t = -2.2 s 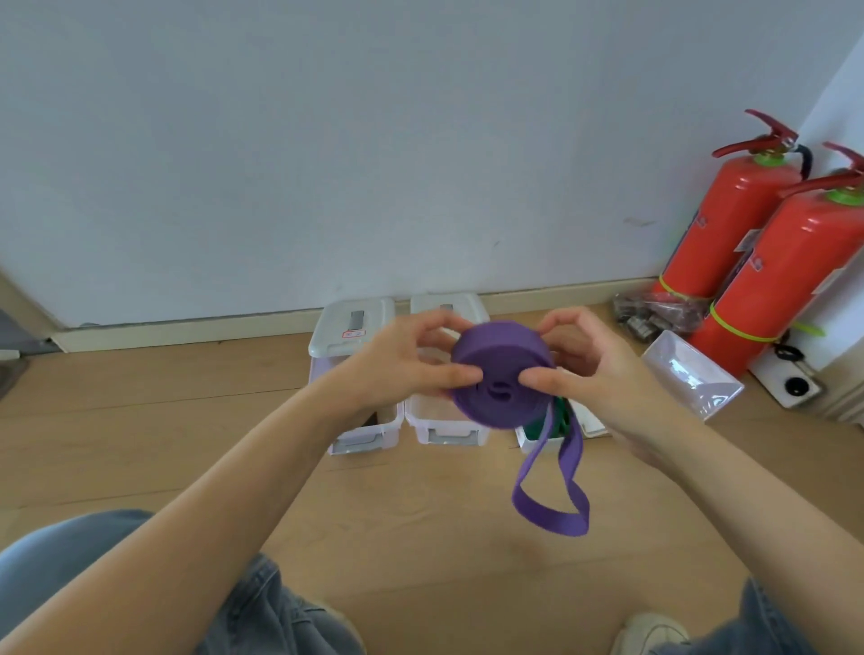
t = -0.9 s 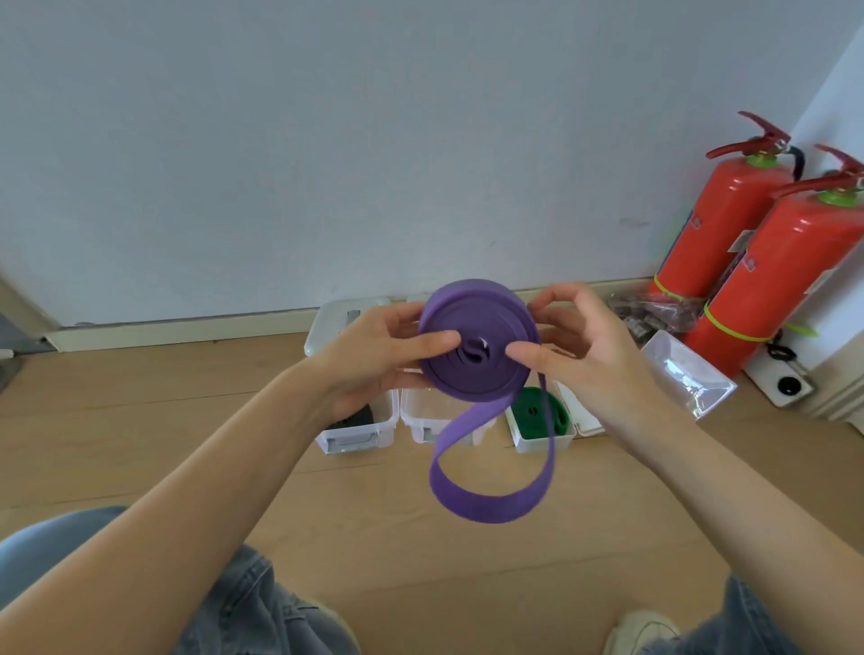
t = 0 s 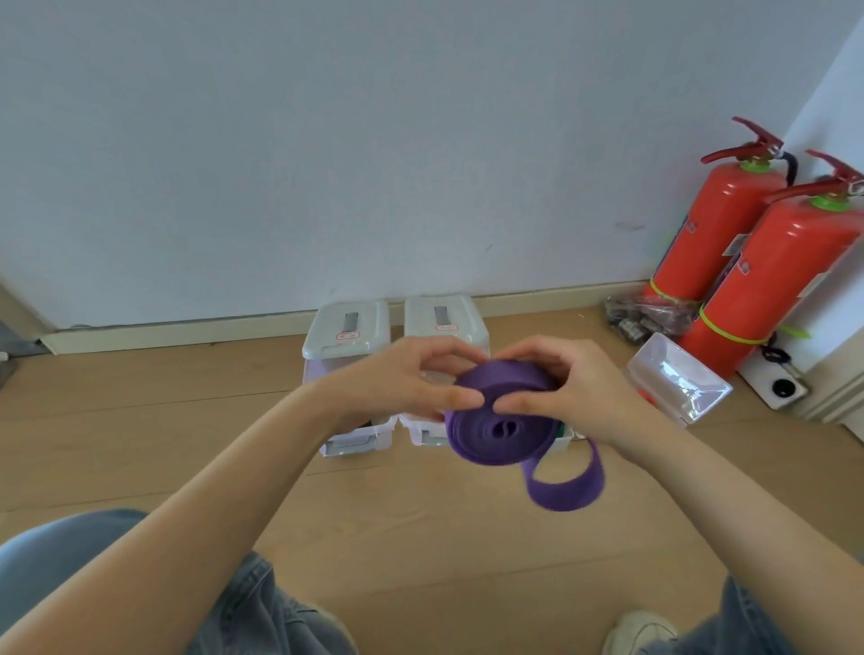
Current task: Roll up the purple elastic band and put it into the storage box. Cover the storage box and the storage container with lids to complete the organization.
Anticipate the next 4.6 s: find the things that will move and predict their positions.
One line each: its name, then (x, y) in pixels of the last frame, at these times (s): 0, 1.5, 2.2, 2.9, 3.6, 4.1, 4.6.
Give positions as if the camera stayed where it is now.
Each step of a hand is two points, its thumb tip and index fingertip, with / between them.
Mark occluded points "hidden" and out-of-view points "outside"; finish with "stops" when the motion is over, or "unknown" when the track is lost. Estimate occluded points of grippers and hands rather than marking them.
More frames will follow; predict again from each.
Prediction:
purple elastic band: (502, 416) (523, 376) (474, 414) (432, 398) (436, 405) hidden hidden
grey lid with purple-color label: (444, 321) (444, 321) (444, 321) (444, 321) (435, 314) (439, 348) (443, 362)
left hand: (482, 397)/(491, 366) (502, 371)/(506, 351) (459, 406)/(455, 416) (409, 414)/(406, 388) (415, 338)/(409, 332) (405, 381)/(395, 371) (415, 392)/(405, 363)
right hand: (491, 406)/(491, 360) (516, 335)/(520, 302) (463, 454)/(486, 390) (429, 421)/(451, 388) (477, 320)/(487, 314) (479, 389)/(491, 366) (489, 392)/(496, 370)

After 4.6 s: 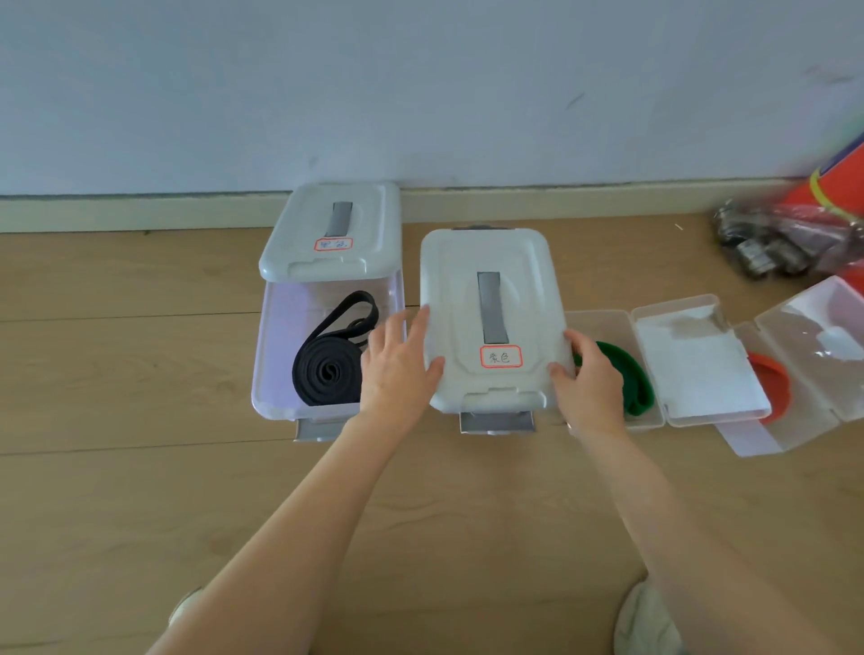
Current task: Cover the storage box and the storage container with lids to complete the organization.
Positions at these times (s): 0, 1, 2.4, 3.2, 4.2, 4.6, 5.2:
grey lid with purple-color label: (493, 317) (494, 319) (515, 383) stops
grey lid with black-color label: (335, 231) (335, 231) (323, 288) (333, 314) (347, 322) (345, 330) (363, 277)
clear storage bin for black band: (324, 347) (324, 347) (324, 347) (324, 347) (324, 347) (352, 429) (388, 396)
left hand: (437, 352)/(424, 302) (474, 313)/(465, 268) (261, 321)/(244, 325) (276, 352)/(257, 322) (307, 314)/(289, 275) (304, 323)/(294, 284) (280, 284)/(255, 224)
right hand: (555, 360)/(569, 322) (477, 259)/(509, 213) (369, 331)/(381, 276) (349, 447)/(332, 354) (326, 239)/(351, 222) (350, 293)/(382, 247) (455, 254)/(441, 208)

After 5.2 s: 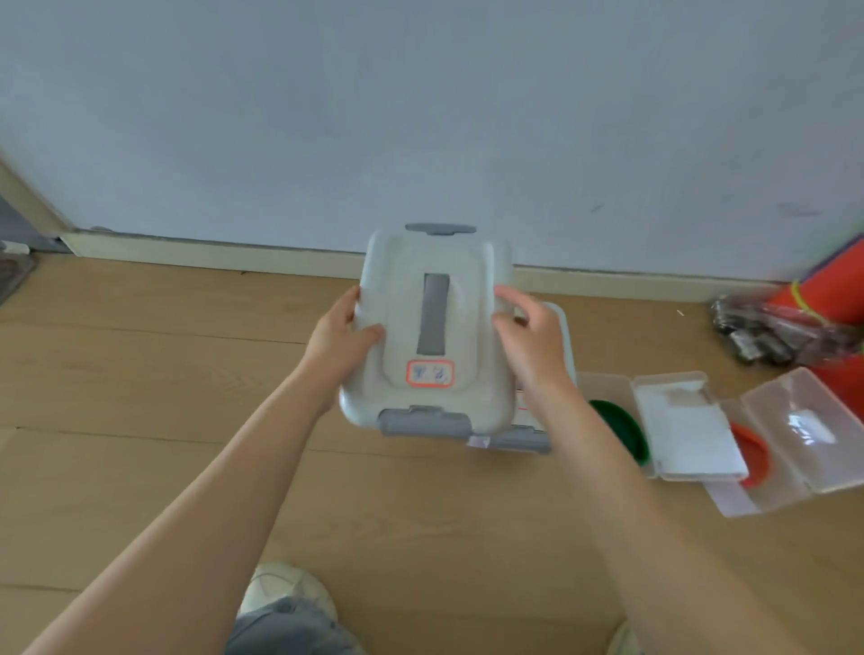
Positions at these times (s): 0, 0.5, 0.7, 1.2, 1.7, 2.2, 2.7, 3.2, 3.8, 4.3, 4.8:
grey lid with black-color label: (432, 327) (538, 319) stops
clear storage bin for black band: (427, 424) (506, 410) (468, 402) stops
flat hinged case for green band: (645, 427) (645, 427) (645, 427) (637, 424) (615, 438) (618, 441) stops
translucent hinged case for red band: (776, 443) (776, 443) (776, 443) (776, 443) (776, 443) (776, 443) (774, 448) (723, 438) (709, 439) stops
left hand: (378, 326)/(364, 284) (488, 327)/(471, 292) (564, 355)/(568, 319) (615, 469)/(602, 435) (607, 449)/(587, 429) (606, 453)/(602, 412) (671, 462)/(664, 420) (651, 460)/(632, 416) (666, 461)/(662, 423) (643, 502)/(663, 441) (628, 464)/(601, 418)
right hand: (500, 318)/(492, 286) (592, 332)/(584, 293) (670, 328)/(651, 304) (714, 447)/(730, 442) (628, 474)/(628, 433) (638, 474)/(631, 437) (820, 448)/(862, 409) (698, 449)/(723, 429) (694, 454)/(691, 426) (667, 481)/(693, 430) (681, 478)/(699, 426)

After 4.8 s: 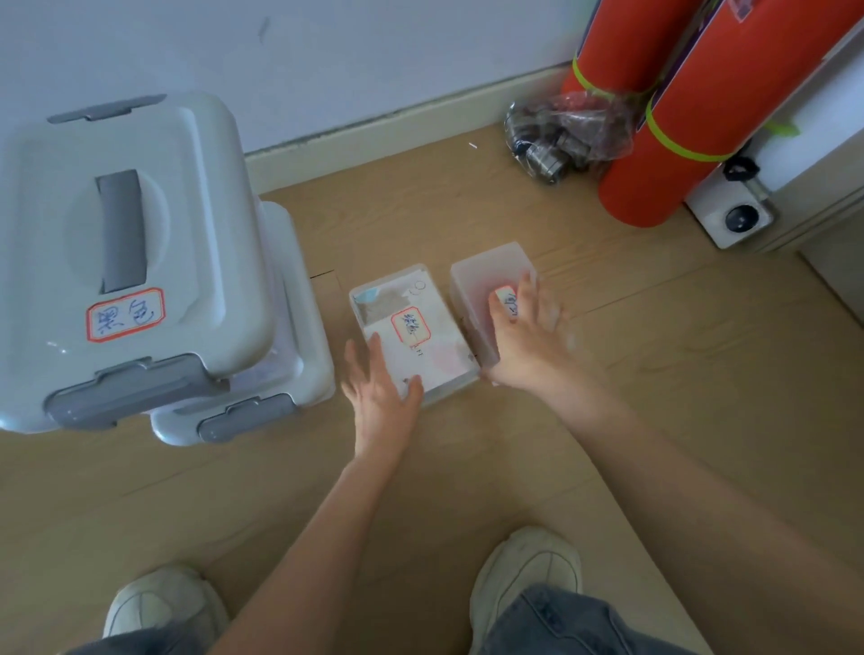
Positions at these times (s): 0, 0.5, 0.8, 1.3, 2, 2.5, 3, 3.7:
flat hinged case for green band: (413, 335) (435, 332) (437, 332) (444, 332) (440, 332) (431, 323) (416, 361) (371, 369)
translucent hinged case for red band: (506, 301) (535, 283) (535, 283) (535, 283) (535, 283) (527, 281) (412, 278) (361, 273)
left hand: (417, 373)/(374, 330) (413, 384)/(413, 361) (410, 354)/(410, 351) (385, 329)/(376, 325) (420, 357)/(399, 344) (434, 388)/(408, 327) (382, 425)/(399, 393) (301, 465)/(304, 383)
right hand: (483, 359)/(491, 289) (431, 388)/(430, 297) (437, 388)/(431, 298) (434, 389)/(441, 310) (469, 392)/(446, 325) (509, 340)/(527, 262) (407, 300)/(442, 242) (385, 299)/(392, 306)

